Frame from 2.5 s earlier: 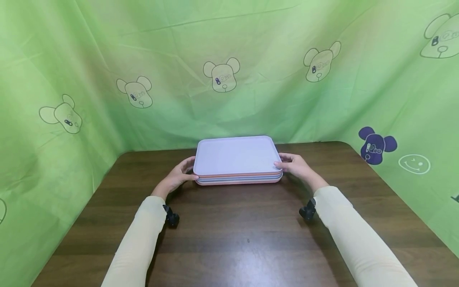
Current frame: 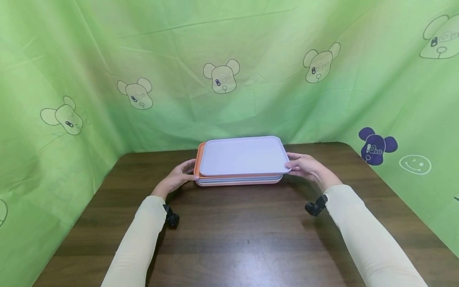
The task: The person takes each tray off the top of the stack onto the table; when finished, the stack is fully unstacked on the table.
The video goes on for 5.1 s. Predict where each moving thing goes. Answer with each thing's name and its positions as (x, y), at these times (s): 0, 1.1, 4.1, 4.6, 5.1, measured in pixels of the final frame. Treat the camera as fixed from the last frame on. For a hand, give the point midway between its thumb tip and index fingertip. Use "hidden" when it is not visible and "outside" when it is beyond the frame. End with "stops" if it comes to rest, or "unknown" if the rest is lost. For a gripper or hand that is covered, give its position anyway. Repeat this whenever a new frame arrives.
lavender plastic tray: (244, 155) (250, 157) hidden hidden (326, 166)

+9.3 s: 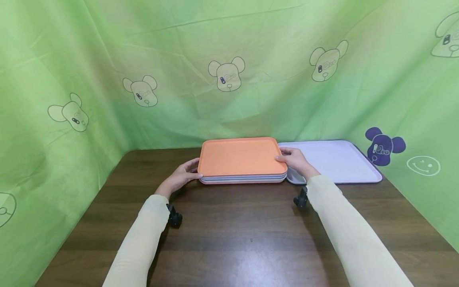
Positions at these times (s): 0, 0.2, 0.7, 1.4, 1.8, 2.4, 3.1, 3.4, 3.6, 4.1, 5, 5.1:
orange plastic tray: (242, 156) (242, 156) (242, 156) (243, 155) (243, 155) (245, 155) (254, 156) (258, 159) (258, 162) (257, 176) (249, 213) (248, 215)
right hand: (289, 153) (289, 153) (291, 153) (292, 150) (293, 151) (294, 150) (305, 152) (312, 154) (314, 157) (317, 169) (310, 204) (309, 206)

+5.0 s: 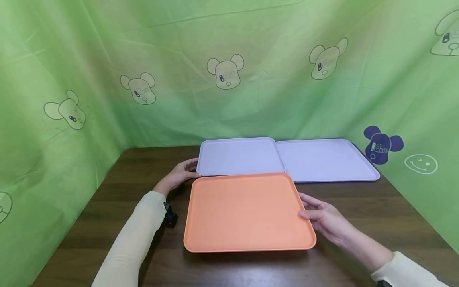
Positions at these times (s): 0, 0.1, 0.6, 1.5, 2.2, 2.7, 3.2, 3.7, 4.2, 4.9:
right hand: (308, 202) (308, 205) (305, 208) (303, 210) (304, 210) (304, 212) (304, 212) (306, 199) (306, 176) (298, 151)

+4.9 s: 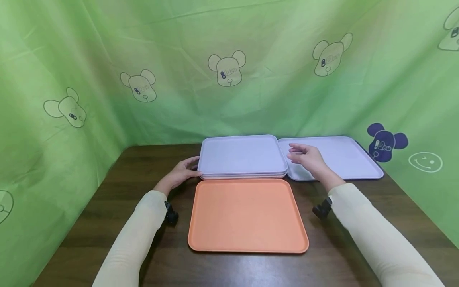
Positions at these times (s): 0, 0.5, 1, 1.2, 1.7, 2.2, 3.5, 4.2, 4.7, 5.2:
lavender plastic tray: (242, 154) (242, 154) (242, 154) (242, 154) (242, 155) (242, 154) (250, 153) (265, 156) (285, 163) (310, 173)
right hand: (301, 149) (296, 145) (293, 147) (292, 148) (291, 151) (291, 152) (299, 148) (315, 151) unknown

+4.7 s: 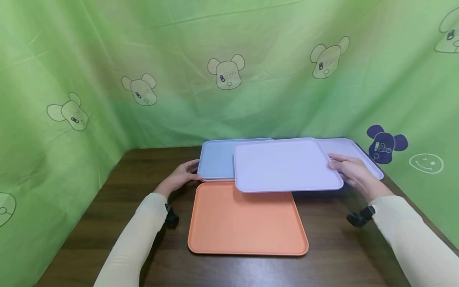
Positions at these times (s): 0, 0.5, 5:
lavender plastic tray: (285, 166) (309, 175) (363, 219)

